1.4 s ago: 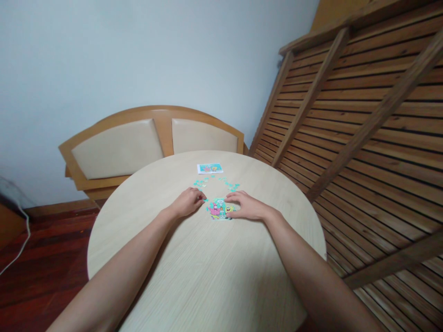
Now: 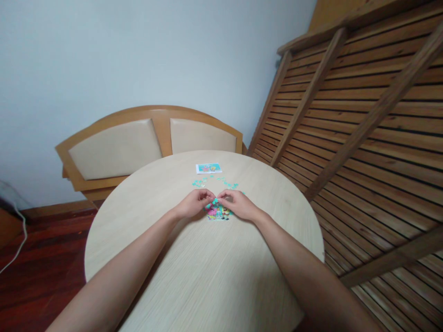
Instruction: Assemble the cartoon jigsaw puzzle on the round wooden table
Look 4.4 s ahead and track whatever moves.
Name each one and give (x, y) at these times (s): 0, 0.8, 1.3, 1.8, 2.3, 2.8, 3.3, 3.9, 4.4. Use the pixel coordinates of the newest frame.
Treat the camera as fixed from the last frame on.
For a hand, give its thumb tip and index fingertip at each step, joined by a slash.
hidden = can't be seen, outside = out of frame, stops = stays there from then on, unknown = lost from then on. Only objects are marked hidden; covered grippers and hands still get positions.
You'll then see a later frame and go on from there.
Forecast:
turquoise puzzle piece: (215, 201) (215, 203) (215, 202) (216, 202) (217, 202) (234, 200) (232, 207) stops
left hand: (216, 199)/(214, 202) (218, 206)/(215, 205) (215, 204)/(213, 203) (215, 201)/(214, 204) (217, 201)/(213, 204) (219, 221)/(226, 211) stops
right hand: (217, 200)/(216, 201) (216, 201)/(217, 200) (216, 204)/(216, 201) (217, 204)/(217, 202) (219, 206)/(214, 200) (236, 204)/(232, 200) (236, 209)/(232, 206) stops

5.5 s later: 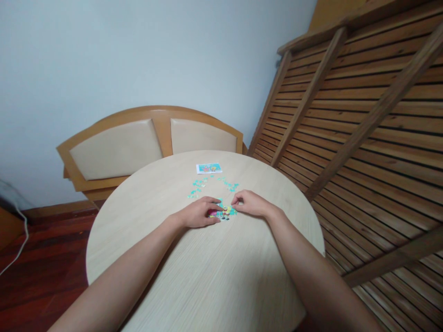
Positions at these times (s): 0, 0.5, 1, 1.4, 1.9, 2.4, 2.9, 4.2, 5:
partly assembled cartoon puzzle: (224, 212) (224, 212) (224, 212) (224, 212) (224, 212) (223, 210) (218, 203) stops
turquoise puzzle piece: hidden hidden hidden (242, 196) (241, 197) (240, 198) (239, 200) (224, 201) (228, 200)
left hand: (221, 222)/(224, 212) (221, 215)/(223, 209) (199, 195)/(198, 188) (193, 194)/(191, 190) (200, 195)/(199, 189) (220, 220)/(224, 208) (216, 210)/(220, 202) (223, 201)/(222, 205) (217, 208)/(220, 203)
right hand: (234, 207)/(232, 208) (234, 207)/(232, 208) (234, 207)/(233, 208) (246, 196)/(244, 191) (230, 197)/(225, 187) (234, 200)/(229, 196) (241, 205)/(236, 202) (223, 204)/(223, 200) (230, 202)/(226, 198)

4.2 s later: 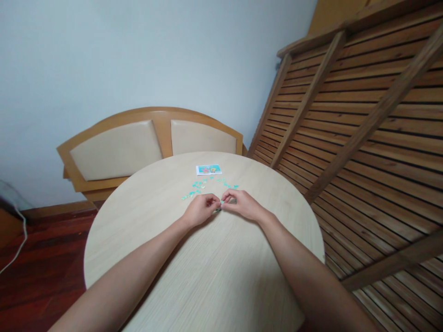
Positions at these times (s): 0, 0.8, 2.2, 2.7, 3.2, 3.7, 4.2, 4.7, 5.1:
turquoise puzzle piece: (222, 203) (227, 202) (225, 211) (224, 211) (224, 211) (225, 211) hidden hidden hidden
left hand: (221, 203)/(221, 207) (215, 210)/(219, 205) (217, 213)/(222, 208) (217, 213)/(222, 208) (212, 215)/(222, 208) stops
right hand: (221, 206)/(221, 202) (228, 204)/(225, 200) (225, 215)/(223, 212) (224, 214)/(222, 213) (225, 214)/(225, 215) (230, 206)/(227, 207) (238, 201)/(236, 199) (236, 195)/(233, 189) (231, 199)/(227, 192)

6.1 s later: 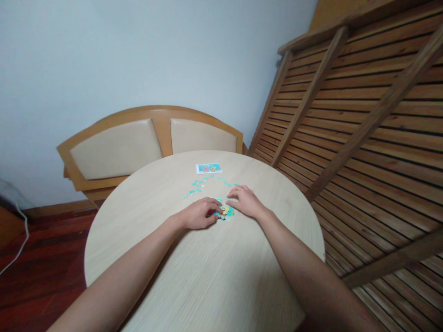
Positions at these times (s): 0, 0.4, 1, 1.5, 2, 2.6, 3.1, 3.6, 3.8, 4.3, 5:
turquoise puzzle piece: (229, 196) (228, 199) (220, 199) (220, 201) (224, 200) stops
left hand: (217, 217)/(224, 215) (219, 215)/(225, 215) (218, 204)/(219, 201) (218, 203)/(218, 205) (221, 213)/(224, 207) stops

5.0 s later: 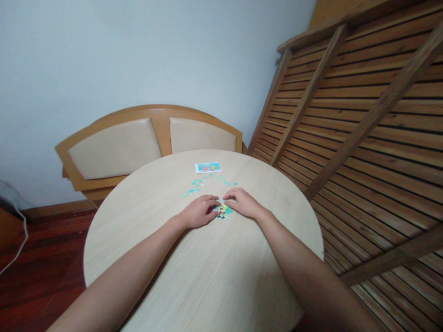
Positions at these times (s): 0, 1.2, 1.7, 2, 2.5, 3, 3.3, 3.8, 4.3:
partly assembled cartoon puzzle: (221, 209) (221, 209) (221, 209) (221, 209) (215, 206) (217, 206) (217, 204) stops
pale turquoise puzzle piece: hidden hidden hidden (198, 197) (199, 201) (203, 201) (205, 203) (208, 207) (209, 208)
left hand: (220, 212)/(222, 206) (210, 192)/(212, 192) (200, 198)/(202, 199) (196, 198)/(198, 201) (199, 202)/(200, 200) (203, 198)/(202, 201) (205, 201)/(204, 199) (209, 205)/(209, 207) (210, 207)/(208, 210)
right hand: (225, 202)/(223, 201) (225, 202)/(223, 201) (225, 203)/(223, 201) (226, 201)/(222, 201) (226, 203)/(225, 198) (227, 202)/(226, 197) (222, 209)/(220, 200) stops

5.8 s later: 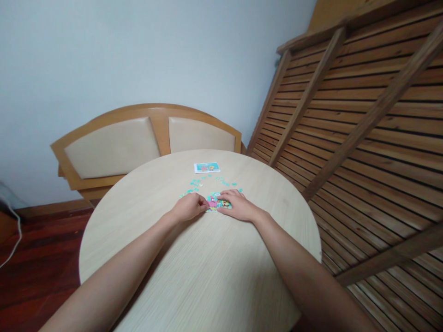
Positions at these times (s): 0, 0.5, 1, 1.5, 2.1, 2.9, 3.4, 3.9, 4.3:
turquoise puzzle piece: hidden hidden hidden (195, 189) hidden hidden (203, 193) (200, 198) (200, 201)
left hand: (207, 207)/(206, 212) (205, 205)/(203, 206) (205, 209)/(204, 198) (188, 193)/(189, 186) (200, 197)/(202, 186) (203, 197)/(204, 184) (203, 197)/(206, 192) (199, 200)/(201, 200) (201, 203)/(202, 201)
right hand: (218, 210)/(216, 199) (217, 210)/(215, 200) (217, 211)/(215, 200) (217, 213)/(215, 201) (217, 212)/(215, 201) (217, 213)/(215, 201) (219, 217)/(215, 204) (219, 220)/(215, 206) (219, 221)/(215, 207)

